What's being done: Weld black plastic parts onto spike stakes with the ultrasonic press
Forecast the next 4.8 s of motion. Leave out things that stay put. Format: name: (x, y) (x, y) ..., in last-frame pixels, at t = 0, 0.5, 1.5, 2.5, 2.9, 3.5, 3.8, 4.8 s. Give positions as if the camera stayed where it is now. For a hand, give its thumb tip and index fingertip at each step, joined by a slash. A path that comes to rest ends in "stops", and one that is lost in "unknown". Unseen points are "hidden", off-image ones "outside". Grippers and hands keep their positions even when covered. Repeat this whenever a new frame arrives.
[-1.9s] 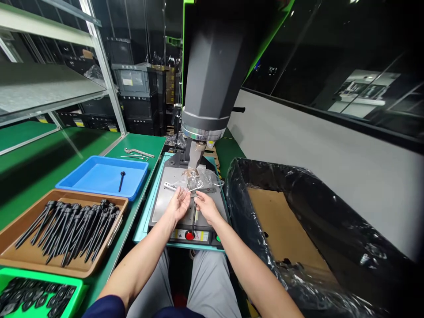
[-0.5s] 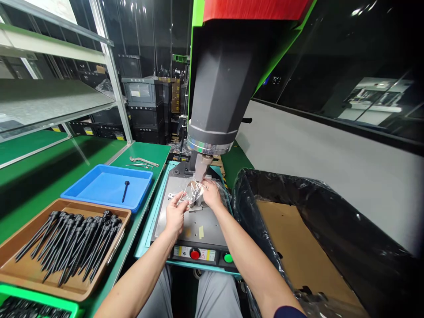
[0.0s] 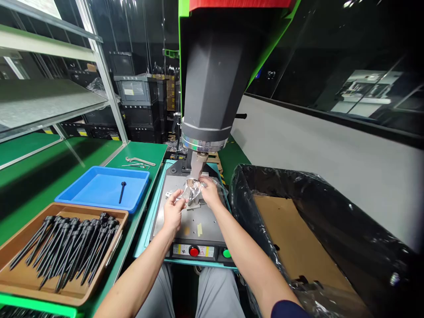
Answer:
clear plastic film: (194, 190) (194, 190) (194, 189) (203, 186) (203, 186) (203, 186) (203, 186) (194, 190)
left hand: (187, 198)/(182, 190) (188, 198)/(182, 190) (189, 199)/(179, 183) (160, 230)/(151, 217) (159, 242)/(152, 228) (162, 234)/(159, 226) (176, 217)/(171, 211) (187, 193)/(184, 193)
right hand: (197, 182)/(197, 181) (195, 182)/(195, 182) (212, 179)/(215, 179) (234, 217)/(235, 216) (230, 251)/(236, 234) (228, 251)/(236, 234) (229, 249)/(235, 234) (198, 185)/(198, 179)

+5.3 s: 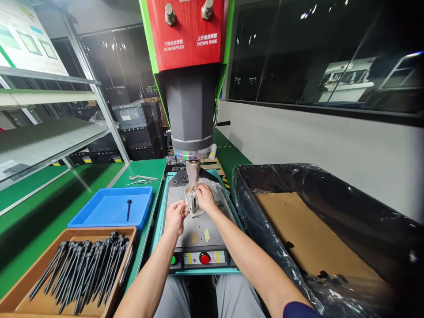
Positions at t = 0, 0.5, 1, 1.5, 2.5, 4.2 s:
black spike stake: (194, 200) (194, 200) (206, 217) (202, 238) (173, 256) hidden
left hand: (186, 200)/(184, 202) (186, 201)/(184, 203) (190, 214)/(187, 214) (203, 249)/(205, 248) (172, 266)/(176, 262) outside
right hand: (199, 190)/(193, 188) (196, 189)/(195, 190) (211, 211)/(211, 210) (204, 243)/(203, 227) (166, 262)/(167, 259) unknown

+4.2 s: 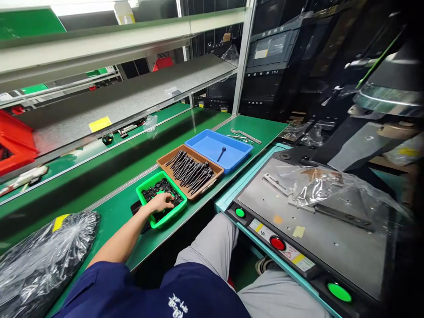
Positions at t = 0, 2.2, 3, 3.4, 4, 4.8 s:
black spike stake: hidden (274, 267) (265, 247) (273, 246) (292, 255) (332, 211)
small black plastic cap: (169, 200) (243, 219) (263, 227) (270, 228) (296, 233) (340, 196)
left hand: (173, 206)/(173, 201) (240, 227)/(246, 214) (261, 229)/(265, 221) (269, 226)/(272, 225) (297, 241)/(304, 233) (291, 187)/(295, 192)

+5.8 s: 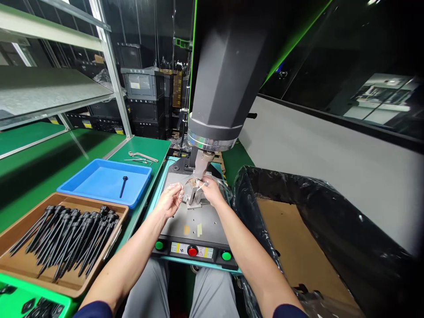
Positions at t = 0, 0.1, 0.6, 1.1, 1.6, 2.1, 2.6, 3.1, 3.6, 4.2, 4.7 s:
left hand: (182, 185)/(179, 184) (182, 186)/(179, 185) (192, 197)/(185, 186) (191, 198)/(179, 185) (190, 199)/(181, 190) (155, 227)/(146, 217) (158, 242)/(152, 224) (160, 227)/(156, 218) (189, 192)/(187, 193) (195, 191)/(190, 195) (192, 188)/(189, 188)
right hand: (197, 181)/(198, 180) (197, 182)/(198, 182) (230, 173)/(221, 174) (220, 180)/(219, 178) (224, 182)/(218, 185) (234, 246)/(241, 235) (229, 254)/(236, 239) (227, 254)/(237, 239) (226, 238)/(225, 232) (201, 192)/(200, 188) (198, 179)/(198, 178)

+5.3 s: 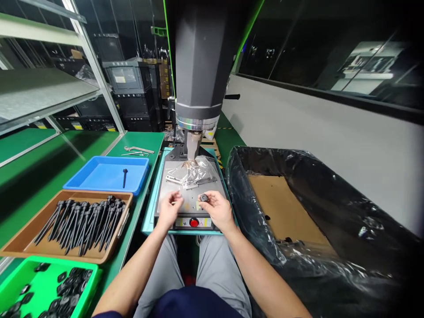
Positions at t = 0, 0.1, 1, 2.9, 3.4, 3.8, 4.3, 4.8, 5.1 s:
black spike stake: (203, 199) (199, 202) (177, 214) hidden hidden hidden hidden hidden hidden
small black plastic cap: (203, 197) (201, 200) (177, 207) hidden hidden hidden hidden hidden hidden
small black plastic cap: hidden hidden hidden (52, 295) (134, 232) (178, 227) (185, 234) (191, 234) (193, 234)
right hand: (198, 203)/(203, 195) (196, 205)/(200, 198) (171, 222)/(174, 217) unknown

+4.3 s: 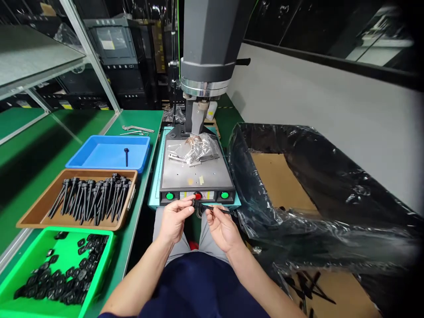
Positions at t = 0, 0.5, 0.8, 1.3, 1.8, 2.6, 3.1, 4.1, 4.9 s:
clear plastic film: (195, 148) (195, 148) (195, 148) (195, 148) (195, 148) (205, 145) (203, 145) (203, 147) (209, 148)
black spike stake: (212, 208) (216, 211) (216, 211) (207, 200) (214, 197) (221, 171) (204, 147) (197, 145) (196, 147)
small black plastic cap: (194, 202) (200, 203) (202, 202) (207, 193) (213, 180) (206, 157) (202, 143) (197, 138) (196, 138)
left hand: (194, 209)/(190, 204) (197, 207)/(194, 203) (200, 207)/(197, 204) (204, 200)/(205, 198) (184, 169)/(180, 168) (204, 157)/(186, 147) (203, 150)/(187, 145) (205, 150)/(189, 144) (205, 158)/(192, 153)
right hand: (214, 209)/(217, 208) (214, 209)/(217, 211) (214, 207)/(216, 211) (212, 203)/(207, 198) (213, 177)/(211, 177) (213, 152)/(212, 152) (201, 147)/(201, 143) (197, 140)/(196, 136) (208, 157)/(206, 157)

